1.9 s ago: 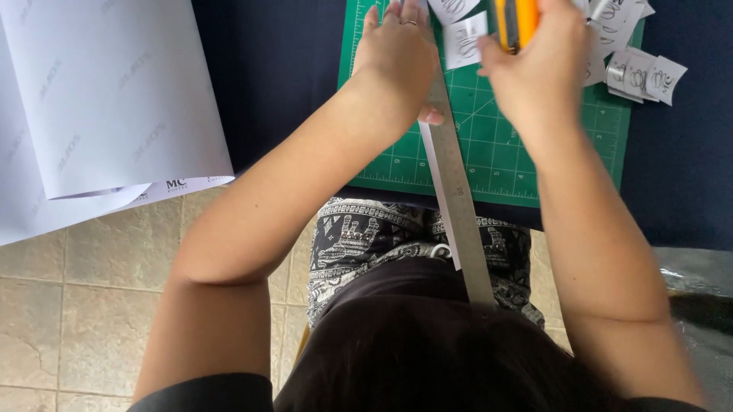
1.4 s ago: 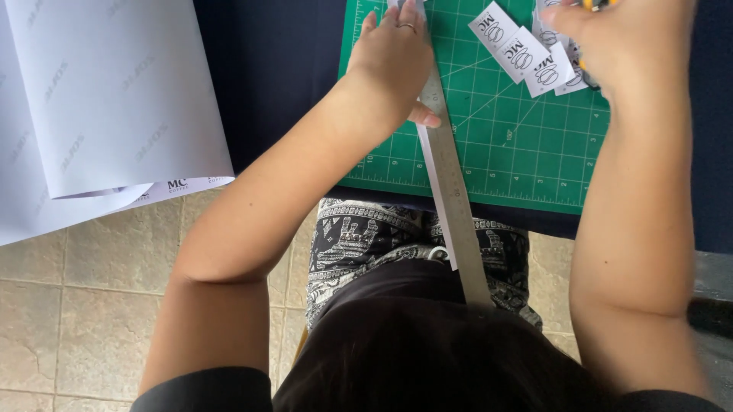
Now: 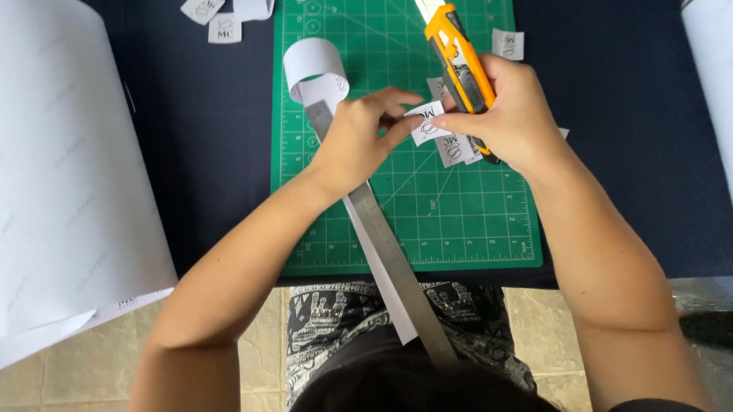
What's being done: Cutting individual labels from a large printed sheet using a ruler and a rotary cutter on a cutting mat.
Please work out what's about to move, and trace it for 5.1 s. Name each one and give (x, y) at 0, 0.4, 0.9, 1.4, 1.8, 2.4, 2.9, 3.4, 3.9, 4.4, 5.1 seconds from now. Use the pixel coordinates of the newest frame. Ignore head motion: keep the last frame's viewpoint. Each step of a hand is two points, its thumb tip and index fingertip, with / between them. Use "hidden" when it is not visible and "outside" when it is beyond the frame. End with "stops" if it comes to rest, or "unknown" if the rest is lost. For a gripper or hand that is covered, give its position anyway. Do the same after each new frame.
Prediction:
yellow and black utility knife: (460, 71) (537, 26) (465, 274) (526, 320) (586, 341) (464, 301) (415, 305) (409, 306) (406, 307) (404, 306) (394, 164)
steel ruler: (381, 235) (381, 235) (391, 246) (434, 258) (461, 229) (403, 202) (386, 214) (382, 217) (380, 217) (379, 218) (391, 209)
long white paper strip with printed labels: (356, 220) (353, 204) (356, 211) (345, 215) (327, 226) (301, 264) (297, 258) (295, 258) (293, 257) (294, 257) (309, 249)
left hand: (420, 122)/(421, 102) (359, 101)/(313, 113) (388, 116)/(390, 64) (394, 134)/(374, 83) (387, 156)/(355, 96) (383, 176)/(361, 117) (386, 204)/(369, 120) (380, 208)/(366, 121) (380, 208)/(365, 122) (380, 207)/(367, 121) (388, 203)/(375, 114)
right hand: (434, 123)/(451, 86) (487, 58)/(515, 33) (447, 312)/(472, 292) (496, 378)/(509, 342) (522, 389)/(543, 374) (427, 342)/(442, 313) (384, 353)/(398, 317) (382, 358)/(397, 322) (378, 359)/(393, 323) (377, 360)/(392, 323) (388, 186)/(402, 129)

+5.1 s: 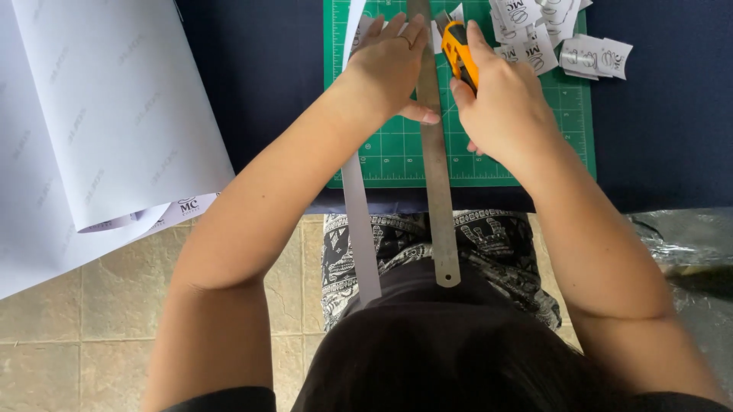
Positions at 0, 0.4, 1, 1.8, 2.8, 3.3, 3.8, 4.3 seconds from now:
yellow and black utility knife: (462, 59) (455, 56) (457, 66) (527, 13) (559, 115) (549, 163) (556, 153) (617, 148)
steel ruler: (433, 135) (434, 138) (437, 144) (439, 126) (488, 31) (495, 58) (483, 77) (525, 78)
long white paper strip with printed labels: (353, 172) (352, 173) (354, 181) (342, 173) (398, 118) (390, 154) (399, 162) (396, 176)
left hand: (436, 122)/(426, 25) (437, 124)/(426, 25) (439, 126)/(429, 28) (446, 111)/(429, 26) (446, 30)/outside (418, 83)/(394, 15) (430, 88)/(415, 32) (423, 87)/(418, 48)
right hand: (455, 82)/(472, 21) (449, 76)/(461, 15) (454, 79)/(452, 67) (481, 55)/(515, 19) (546, 155)/(575, 111) (546, 196)/(568, 167) (513, 183)/(533, 173) (552, 195)/(571, 179)

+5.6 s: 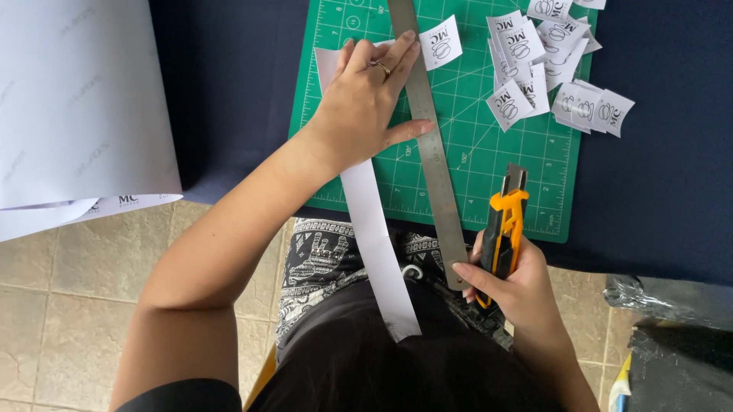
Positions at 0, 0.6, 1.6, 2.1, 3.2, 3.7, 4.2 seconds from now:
yellow and black utility knife: (502, 238) (545, 214) (450, 75) (454, 111) (433, 256) stops
steel ruler: (429, 140) (428, 139) (433, 137) (435, 137) (398, 133) (392, 139) (389, 139)
left hand: (435, 128)/(415, 42) (435, 130)/(414, 44) (435, 138)/(416, 41) (438, 133)/(418, 40) (410, 140)/(372, 44) (407, 158)/(369, 56) (404, 161)/(369, 61)
right hand: (458, 267)/(477, 259) (504, 235)/(518, 221) (449, 96)/(447, 36) (452, 136)/(453, 73) (413, 287)/(428, 247) (412, 299)/(426, 263) (418, 297)/(431, 260)

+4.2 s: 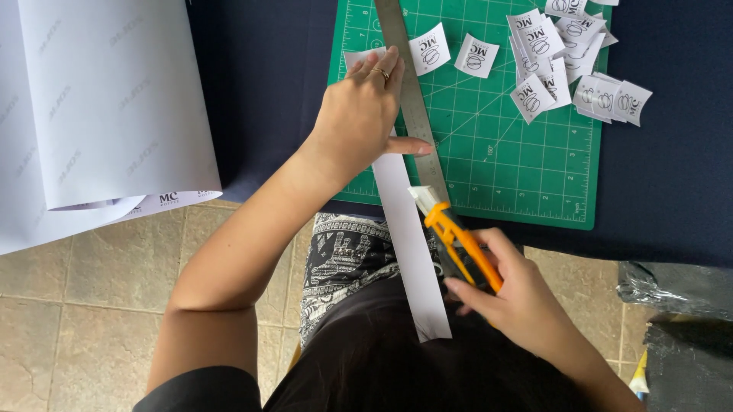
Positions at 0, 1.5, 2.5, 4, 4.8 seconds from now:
yellow and black utility knife: (462, 250) (454, 128) (502, 240) (471, 249) (482, 139)
steel ruler: (418, 133) (428, 149) (431, 170) (421, 177) (419, 174)
long white paper strip with printed labels: (396, 200) (403, 196) (421, 208) (411, 206) (409, 207)
left hand: (429, 155)/(396, 59) (432, 152)/(406, 78) (406, 136)/(403, 34) (418, 156)/(398, 69) (414, 155)/(398, 67)
right hand: (452, 285)/(462, 249) (454, 152)/(447, 93) (474, 287)/(482, 224) (444, 290)/(456, 251) (470, 169)/(486, 96)

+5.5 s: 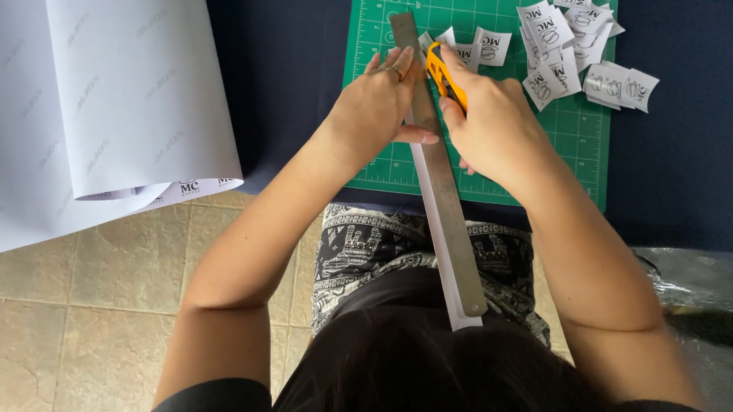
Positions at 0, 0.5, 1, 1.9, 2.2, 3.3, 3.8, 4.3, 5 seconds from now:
yellow and black utility knife: (448, 82) (453, 110) (554, 111) outside outside outside stops
steel ruler: (436, 162) (436, 163) (439, 166) (428, 82) stops
long white paper strip with printed labels: (427, 195) (427, 197) (427, 196) (411, 110) stops
small white MC label: (491, 47) (491, 47) (491, 47) (491, 47) (491, 47) (491, 47) (491, 47) (501, 39) (509, 41)
small white MC label: (465, 55) (465, 55) (465, 55) (465, 55) (465, 55) (479, 38) (506, 13) outside (474, 16)
small white MC label: hidden (446, 57) (446, 57) (446, 57) (446, 57) (465, 18) (471, 15) (453, 23) (455, 41)
left hand: (429, 146)/(415, 59) (431, 146)/(415, 57) (429, 143)/(415, 54) (463, 25)/outside (470, 44)/outside (478, 40)/(492, 6) (498, 12)/outside outside (477, 16)/outside
right hand: (446, 103)/(444, 42) (456, 132)/(447, 74) (529, 146)/(547, 81) outside outside (489, 46)/(496, 17) (520, 5)/(524, 8) (497, 57)/(511, 25) (504, 54)/(519, 23)

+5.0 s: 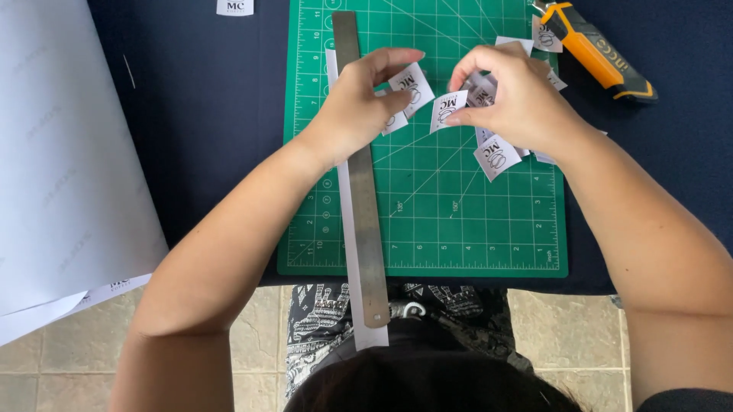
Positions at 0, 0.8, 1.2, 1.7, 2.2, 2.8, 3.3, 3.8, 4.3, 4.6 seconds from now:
small white MC label: (449, 111) (464, 102) (456, 105) (415, 105) hidden hidden hidden hidden hidden hidden
small white MC label: (411, 88) (421, 103) (418, 103) (434, 120) (442, 141) (441, 117) (439, 97) (449, 102) hidden hidden
small white MC label: (392, 118) (400, 132) (401, 135) (401, 138) (410, 152) (404, 149) (404, 128) (410, 133) (408, 141) (401, 142)
left hand: (411, 94)/(423, 57) (417, 104)/(435, 71) (439, 119)/(438, 70) (433, 117)/(444, 76) (455, 121)/(463, 91) (446, 89)/(454, 90) (419, 57)/(439, 68) (414, 37)/(439, 58) (445, 124)/(452, 75) (439, 118)/(446, 74)
right hand: (446, 123)/(456, 94) (478, 72)/(466, 46) (457, 98)/(464, 90) (481, 121)/(482, 71) (453, 105)/(438, 87) (433, 108)/(455, 82) (498, 167)/(492, 100) (486, 125)/(490, 99) (573, 146)/(568, 108) (556, 143)/(556, 118)

